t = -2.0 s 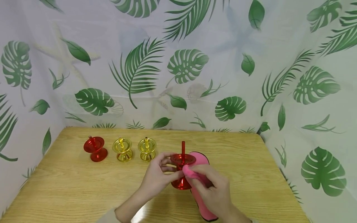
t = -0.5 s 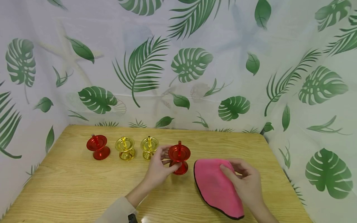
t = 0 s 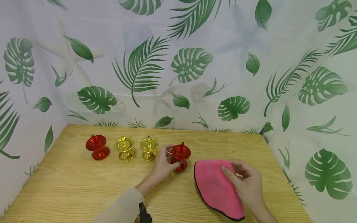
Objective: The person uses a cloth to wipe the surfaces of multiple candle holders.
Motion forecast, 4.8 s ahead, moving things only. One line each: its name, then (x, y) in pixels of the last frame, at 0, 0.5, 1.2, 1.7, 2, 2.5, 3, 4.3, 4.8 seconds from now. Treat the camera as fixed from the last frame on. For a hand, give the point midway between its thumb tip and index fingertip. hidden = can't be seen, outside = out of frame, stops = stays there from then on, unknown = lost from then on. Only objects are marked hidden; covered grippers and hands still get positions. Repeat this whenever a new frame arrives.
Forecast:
red candle holder: (180, 157) (181, 151) stops
gold candle holder: (149, 148) (149, 148) (149, 148) (149, 148) (149, 148) (149, 148) (149, 148) (160, 158) (174, 168)
pink cloth with black trim: (218, 188) (217, 188) (216, 189) (216, 189) (216, 189) (214, 189) (213, 188) (204, 186) (202, 186)
left hand: (184, 150) (185, 145) (180, 153) (158, 153) (152, 150) (155, 145) (157, 143) (171, 153) (183, 162)
right hand: (225, 160) (225, 160) (224, 162) (224, 161) (224, 161) (222, 162) (221, 161) (211, 160) (205, 159)

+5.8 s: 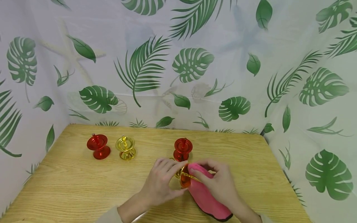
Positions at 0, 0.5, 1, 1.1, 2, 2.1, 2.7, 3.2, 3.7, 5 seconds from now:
pink cloth with black trim: (206, 194) (199, 170) (198, 178) (198, 181) (198, 183) (197, 180) (199, 193) (196, 185) (202, 191) (195, 197)
right hand: (196, 164) (191, 176) (191, 175) (191, 175) (193, 175) (191, 174) (190, 171) (196, 178) (206, 167) (192, 174)

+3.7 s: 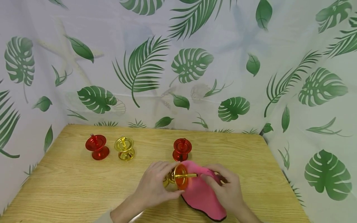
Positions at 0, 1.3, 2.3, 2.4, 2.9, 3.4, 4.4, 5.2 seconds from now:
pink cloth with black trim: (201, 192) (194, 198) (197, 198) (195, 198) (194, 188) (195, 195) (196, 200) (200, 193)
left hand: (187, 171) (189, 168) (190, 169) (191, 169) (187, 169) (190, 170) (191, 171) (186, 160)
right hand: (205, 168) (191, 175) (200, 174) (196, 174) (191, 180) (192, 176) (198, 175) (205, 171)

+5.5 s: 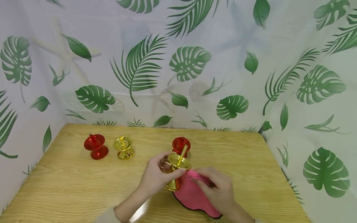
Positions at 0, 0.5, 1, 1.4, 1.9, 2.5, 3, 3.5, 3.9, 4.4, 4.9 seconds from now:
gold candle holder: (176, 169) (180, 170) (181, 168) (181, 167) (180, 167) (180, 167) (180, 167) (179, 166) (177, 165) (182, 173) (188, 180)
pink cloth with black trim: (195, 194) (197, 191) (198, 187) (197, 188) (197, 187) (196, 189) (196, 189) (196, 191) (201, 192) (207, 185) (208, 182)
left hand: (187, 158) (188, 159) (187, 159) (187, 158) (186, 158) (185, 159) (186, 157) (187, 157) (184, 162) (187, 169) (191, 176)
right hand: (197, 172) (200, 166) (201, 163) (196, 163) (199, 162) (195, 163) (199, 163) (200, 167) (207, 167) (213, 157) (206, 157)

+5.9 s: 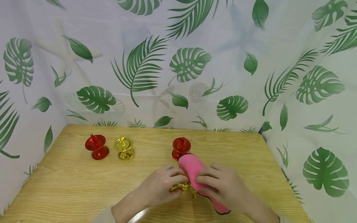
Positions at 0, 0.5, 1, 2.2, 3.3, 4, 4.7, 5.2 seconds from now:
gold candle holder: (186, 186) (187, 188) (185, 187) (189, 190) (180, 165) (182, 168) stops
pink cloth with black trim: (198, 177) (201, 180) (195, 176) (212, 200) (193, 191) (198, 188) (204, 189) (203, 183)
left hand: (189, 179) (189, 180) (188, 180) (191, 182) (186, 161) (187, 157) stops
right hand: (199, 179) (198, 177) (195, 177) (198, 166) (204, 160) (207, 158) (204, 160) (199, 167)

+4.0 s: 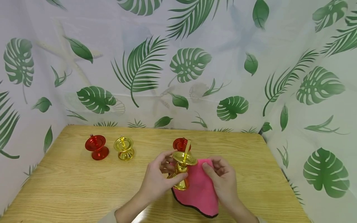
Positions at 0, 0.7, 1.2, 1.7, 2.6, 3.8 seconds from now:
pink cloth with black trim: (199, 189) (204, 190) (203, 184) (200, 195) (202, 187) (204, 195)
right hand: (207, 158) (205, 161) (199, 167) (203, 161) (202, 164) (204, 164)

